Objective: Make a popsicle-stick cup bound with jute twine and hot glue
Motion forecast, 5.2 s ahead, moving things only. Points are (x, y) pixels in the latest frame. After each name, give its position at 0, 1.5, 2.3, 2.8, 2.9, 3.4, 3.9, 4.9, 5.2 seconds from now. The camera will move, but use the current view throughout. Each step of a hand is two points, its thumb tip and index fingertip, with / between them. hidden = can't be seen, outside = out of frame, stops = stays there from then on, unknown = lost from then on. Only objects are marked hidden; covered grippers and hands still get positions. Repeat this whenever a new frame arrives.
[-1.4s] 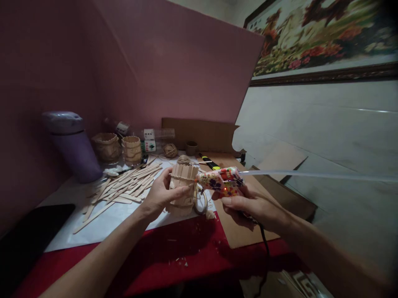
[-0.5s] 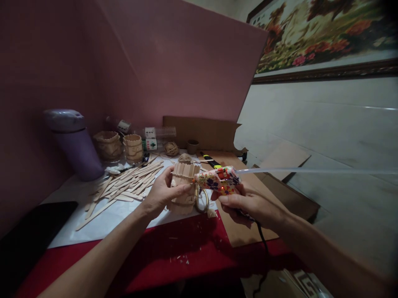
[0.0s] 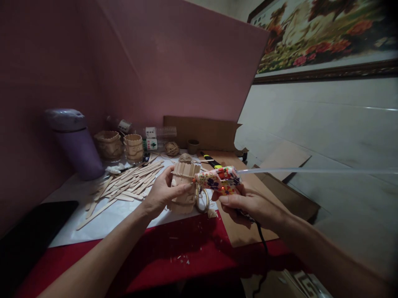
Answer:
floral hot glue gun: (222, 180) (222, 180) (223, 179) (250, 166) (249, 170) (239, 187) (247, 190) stops
left hand: (192, 185)/(186, 170) (192, 185)/(186, 170) (191, 183)/(185, 169) (189, 181)/(183, 168) (189, 180)/(183, 167) stops
right hand: (218, 199)/(231, 210) (217, 199)/(228, 210) (218, 197)/(226, 207) (240, 179)/(235, 182) (241, 178)/(241, 182) (239, 187)/(237, 184) (203, 190)/(191, 181) (202, 186)/(188, 175) (204, 187)/(188, 175)

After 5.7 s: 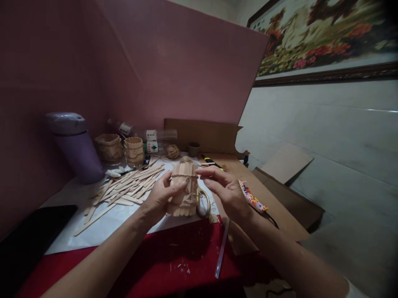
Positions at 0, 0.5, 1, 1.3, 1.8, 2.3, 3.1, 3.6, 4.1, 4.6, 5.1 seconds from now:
popsicle-stick cup with twine: (183, 189) (183, 187) (183, 189) (184, 189) (183, 187) (176, 182) (175, 182) (180, 188) (181, 190) (180, 186) (180, 186)
left hand: (189, 181)/(186, 172) (186, 180)/(184, 172) (189, 181)/(184, 172) (190, 181)/(185, 172) (186, 179)/(184, 174) (177, 176)/(177, 170) (179, 176)/(174, 169) (185, 180)/(181, 171) (187, 183)/(182, 172) (183, 179)/(183, 172) (180, 178)/(183, 172)
right hand: (203, 179)/(196, 174) (218, 152)/(214, 156) (189, 173)/(198, 152) (193, 167)/(198, 156) (217, 151)/(219, 156) (218, 158)/(218, 164) (207, 167)/(214, 173) (212, 164)/(209, 177) (206, 170)/(204, 178) (201, 175)/(202, 176) (201, 173)/(202, 176)

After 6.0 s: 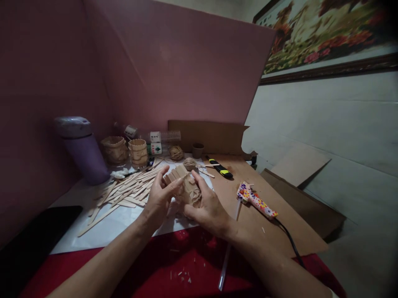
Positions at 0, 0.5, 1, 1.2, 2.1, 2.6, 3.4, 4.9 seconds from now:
left hand: (183, 177)/(170, 165) (184, 178)/(177, 166) (155, 167)/(160, 178) (171, 171)/(165, 172) (183, 174)/(184, 173) (185, 177)/(182, 170) (185, 185)/(187, 174) (190, 188)/(189, 173)
right hand: (185, 206)/(190, 170) (184, 202)/(195, 168) (186, 198)/(198, 167) (186, 198)/(199, 168) (185, 200)/(198, 166) (197, 183)/(193, 176) (197, 185)/(198, 192) (198, 191)/(194, 193)

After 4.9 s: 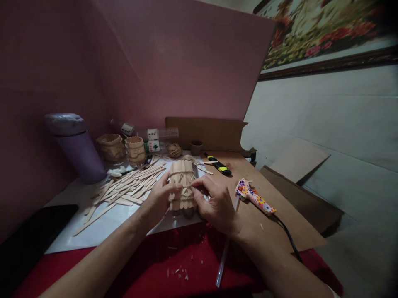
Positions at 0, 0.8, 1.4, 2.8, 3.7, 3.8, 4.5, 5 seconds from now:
left hand: (187, 186)/(186, 170) (186, 187)/(186, 173) (184, 187)/(185, 171) (178, 185)/(185, 176) (175, 183)/(184, 172) (177, 185)/(184, 172) (180, 185)/(180, 169) (182, 185)/(180, 170)
right hand: (195, 188)/(191, 190) (195, 189)/(192, 191) (194, 187)/(192, 190) (221, 161)/(222, 168) (202, 171)/(202, 172) (200, 172)/(203, 176) (186, 190)/(192, 189) (190, 185)/(194, 185)

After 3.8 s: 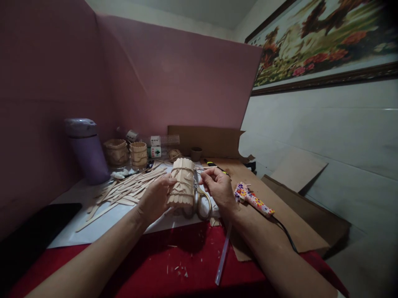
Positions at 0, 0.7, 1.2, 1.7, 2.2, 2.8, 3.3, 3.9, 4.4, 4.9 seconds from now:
left hand: (178, 182)/(184, 172) (181, 181)/(180, 169) (182, 181)/(181, 170) (183, 182)/(185, 171) (182, 177)/(186, 171) (185, 181)/(185, 172) (185, 180)/(185, 170) (186, 181)/(185, 170) (186, 180)/(184, 169) (186, 177)/(185, 169)
right hand: (199, 171)/(202, 176) (186, 187)/(192, 188) (190, 182)/(193, 183) (190, 182)/(194, 184) (191, 184)/(195, 186) (191, 184)/(195, 187) (190, 184)/(195, 187) (190, 184)/(194, 187) (192, 183)/(195, 185) (193, 182)/(195, 185)

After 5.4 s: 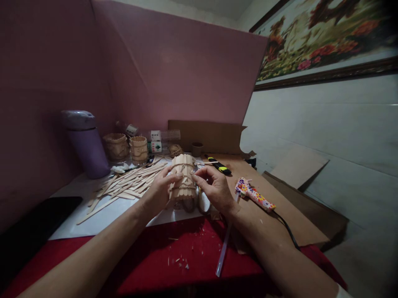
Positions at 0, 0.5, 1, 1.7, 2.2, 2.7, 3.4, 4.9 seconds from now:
left hand: (187, 175)/(186, 165) (185, 175)/(184, 166) (179, 174)/(180, 165) (174, 171)/(181, 165) (182, 174)/(180, 163) (184, 174)/(184, 163) (178, 165)/(182, 156) (187, 178)/(184, 164)
right hand: (194, 176)/(195, 180) (194, 177)/(195, 180) (202, 167)/(200, 176) (200, 172)/(199, 173) (193, 181)/(189, 178) stops

